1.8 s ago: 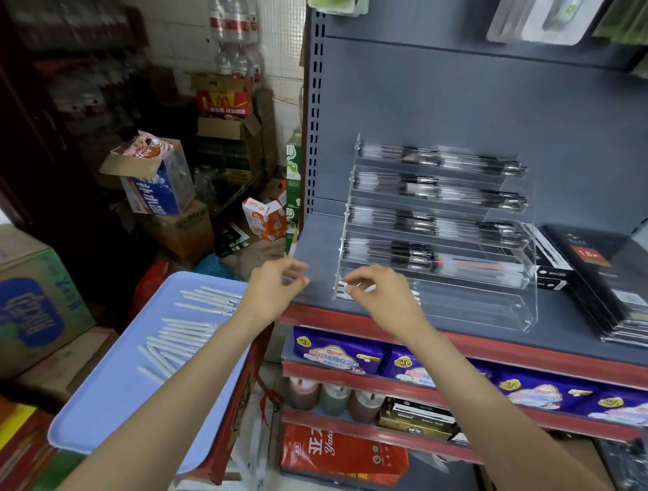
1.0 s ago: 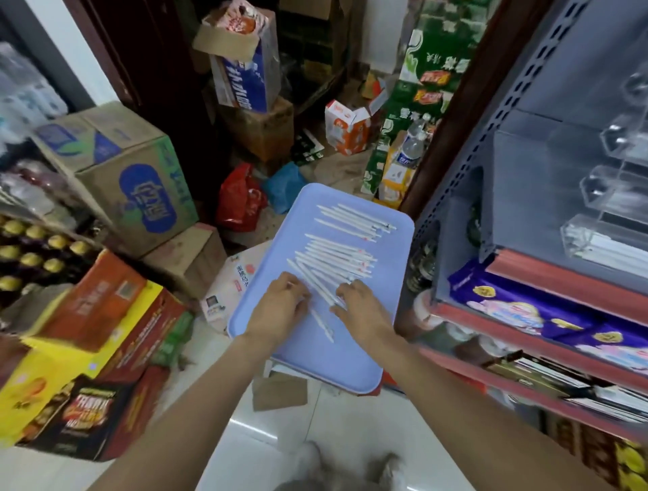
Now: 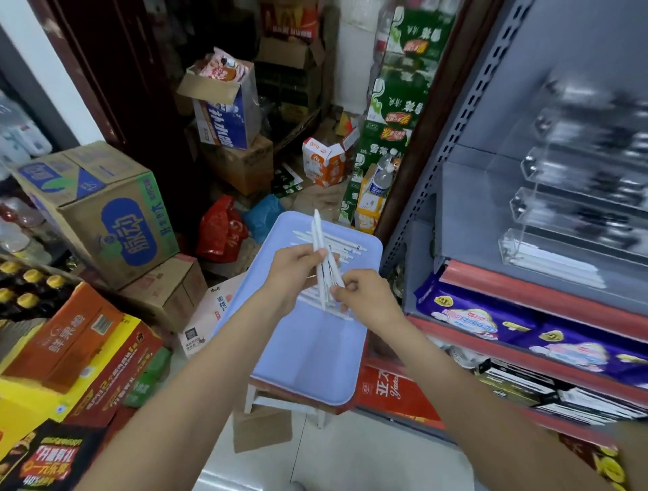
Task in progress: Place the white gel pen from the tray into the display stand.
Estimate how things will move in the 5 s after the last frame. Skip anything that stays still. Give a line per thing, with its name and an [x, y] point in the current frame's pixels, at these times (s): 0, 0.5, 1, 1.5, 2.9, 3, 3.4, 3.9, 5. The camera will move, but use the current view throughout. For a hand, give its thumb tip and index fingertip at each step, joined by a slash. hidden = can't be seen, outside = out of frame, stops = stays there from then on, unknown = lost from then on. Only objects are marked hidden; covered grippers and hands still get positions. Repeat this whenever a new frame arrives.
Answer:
bunch of white gel pens: [325, 260] [555, 237] outside outside outside outside outside outside hidden
white gel pen: hidden hidden outside [598, 247] hidden hidden hidden hidden hidden
white gel pen: hidden hidden hidden hidden [593, 249] [582, 251] [561, 253] hidden hidden
left hand: [322, 251]/[332, 257] [505, 222]/[511, 230] [621, 229]/[612, 240] [572, 216]/[565, 218] [565, 207]/[562, 182] [558, 211]/[559, 184] [575, 228]/[575, 224] [592, 240]/[589, 230] [430, 247]/[427, 242]
right hand: [331, 286]/[343, 301] [490, 266]/[490, 267] outside [631, 251]/[640, 248] [630, 252]/[638, 250] [616, 254]/[620, 252] [601, 263]/[590, 263] outside/[647, 242] [479, 254]/[468, 247]

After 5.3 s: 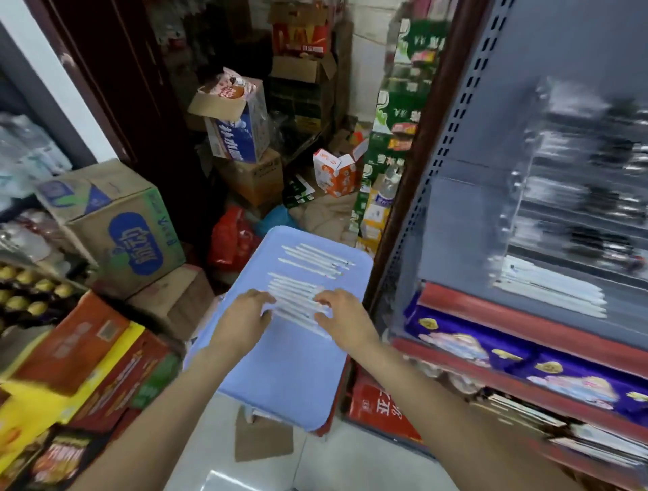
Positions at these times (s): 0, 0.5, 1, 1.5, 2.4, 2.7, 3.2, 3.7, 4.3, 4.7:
bunch of white gel pens: [299, 320] [285, 316] [286, 310] [329, 250] [499, 237] [517, 244] [548, 254] [560, 257] [566, 245] [577, 241]
white gel pen: hidden hidden hidden hidden [575, 284] [559, 287] [564, 291] [565, 288] hidden hidden
white gel pen: hidden hidden hidden hidden hidden hidden hidden hidden [582, 272] [562, 275]
left hand: [266, 309]/[273, 297] [262, 324]/[275, 298] [274, 303]/[273, 323] [333, 251]/[343, 261] [497, 248]/[488, 256] [526, 257]/[511, 257] [558, 265]/[544, 264] [570, 270]/[554, 273] [571, 250]/[562, 239] [565, 245]/[565, 223]
right hand: [316, 310]/[313, 297] [296, 326]/[305, 312] [292, 324]/[299, 332] [330, 289]/[342, 277] [627, 285]/[620, 276] [600, 292]/[604, 292] [602, 300]/[594, 299] [612, 294]/[597, 295] [642, 277]/[634, 275] [618, 282]/[608, 283]

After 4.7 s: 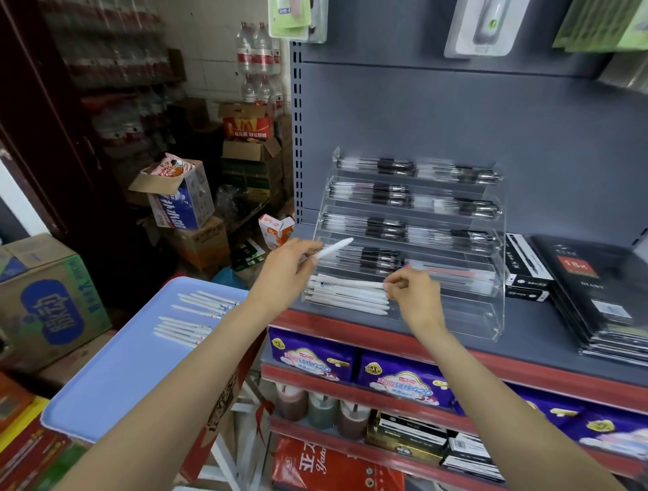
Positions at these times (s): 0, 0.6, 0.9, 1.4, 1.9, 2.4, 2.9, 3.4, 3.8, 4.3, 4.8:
bunch of white gel pens: [327, 251] [347, 273] [361, 277] [346, 285] hidden hidden hidden hidden hidden hidden hidden
bunch of white gel pens: [179, 336] [179, 336] [179, 336] [179, 336] [179, 336] [179, 336] [176, 340] [163, 338] [176, 294] [354, 264] [417, 270]
white gel pen: hidden hidden hidden hidden hidden hidden hidden hidden hidden [356, 268] [539, 287]
left hand: [316, 254]/[322, 240] [330, 270]/[336, 265] [322, 270]/[325, 255] [304, 279]/[301, 270] [256, 284]/[258, 279] [137, 340]/[150, 325] [144, 349]/[159, 327] [164, 328]/[164, 340] [177, 286]/[177, 299] [366, 276]/[356, 291] [432, 292]/[409, 287]
right hand: [388, 283]/[383, 284] [368, 272]/[366, 258] [391, 274]/[386, 270] [382, 286]/[377, 285] [284, 284]/[278, 280] [181, 335]/[186, 323] [188, 346]/[201, 336] [171, 345]/[177, 346] [187, 316]/[193, 303] [397, 268]/[397, 268] [492, 280]/[488, 277]

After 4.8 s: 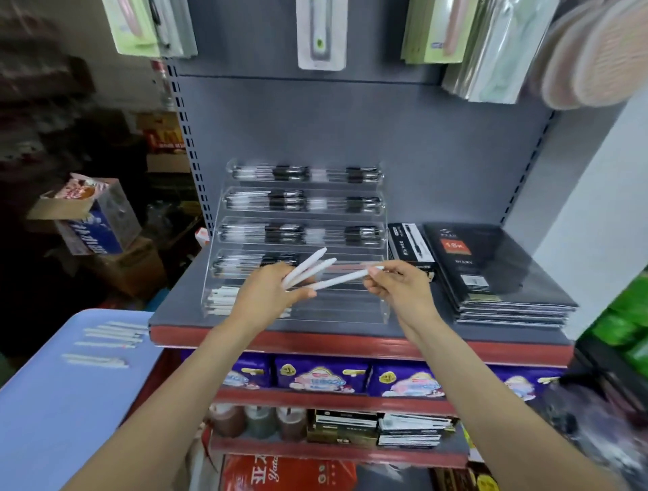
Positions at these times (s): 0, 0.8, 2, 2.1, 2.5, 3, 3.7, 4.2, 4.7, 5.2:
bunch of white gel pens: [307, 270] [335, 284] [341, 296] [346, 298] [335, 288] [348, 304] [347, 305] hidden hidden hidden
white gel pen: [340, 279] [349, 299] [349, 299] [349, 299] [349, 299] [349, 299] [349, 299] hidden hidden hidden
left hand: [318, 290]/[301, 288] [325, 289]/[319, 281] [338, 294]/[340, 287] [340, 297]/[344, 289] [320, 289]/[332, 275] [340, 302]/[342, 298] [315, 309]/[315, 305] [249, 286]/[250, 280] [32, 354]/[43, 349] [54, 373]/[69, 351]
right hand: [370, 270]/[368, 269] [386, 295]/[384, 272] [384, 295]/[385, 271] [385, 295]/[384, 271] [385, 295]/[385, 272] [385, 294]/[385, 271] [385, 293]/[385, 271] [271, 285]/[266, 276] [75, 349]/[81, 340] [101, 365]/[117, 354]

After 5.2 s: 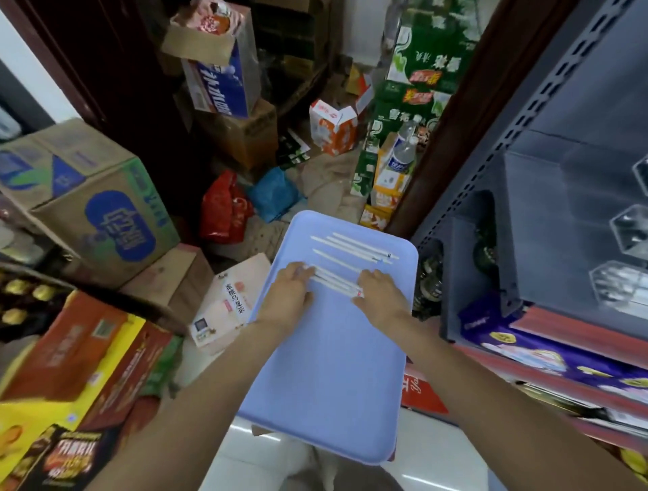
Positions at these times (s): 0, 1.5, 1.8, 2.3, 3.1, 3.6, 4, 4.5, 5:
bunch of white gel pens: [334, 282] outside outside outside outside outside outside outside outside
left hand: [307, 290]/[312, 265] outside outside outside outside outside outside outside outside
right hand: [356, 293]/[363, 281] outside outside outside outside stops

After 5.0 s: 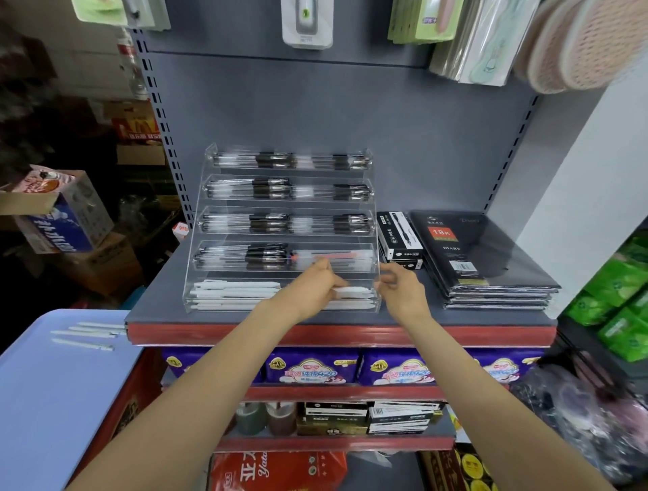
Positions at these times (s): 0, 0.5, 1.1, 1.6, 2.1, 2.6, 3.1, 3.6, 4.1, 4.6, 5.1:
bunch of white gel pens: [88, 333] [88, 333] [88, 333] [88, 333] [79, 336] [72, 342] [54, 340] [41, 270] [235, 235] [296, 262] [299, 267]
white gel pen: hidden hidden hidden hidden hidden hidden hidden hidden [239, 264] [337, 284] [331, 294]
left hand: [334, 290]/[345, 276] [325, 298]/[327, 295] [211, 264]/[214, 262] [5, 344]/[22, 333] [45, 357]/[56, 337] [68, 342]/[69, 355] [55, 337]/[69, 345] [33, 267]/[43, 271] [224, 249]/[234, 250] [287, 279]/[273, 284] [293, 284]/[288, 286]
right hand: [379, 281]/[377, 267] [377, 283]/[379, 268] [239, 268]/[235, 261] [50, 342]/[60, 330] [83, 350]/[104, 332] [68, 363]/[86, 350] [41, 360]/[53, 358] [31, 282]/[44, 284] [269, 258]/[268, 253] [371, 275]/[367, 271] [368, 287]/[360, 289]

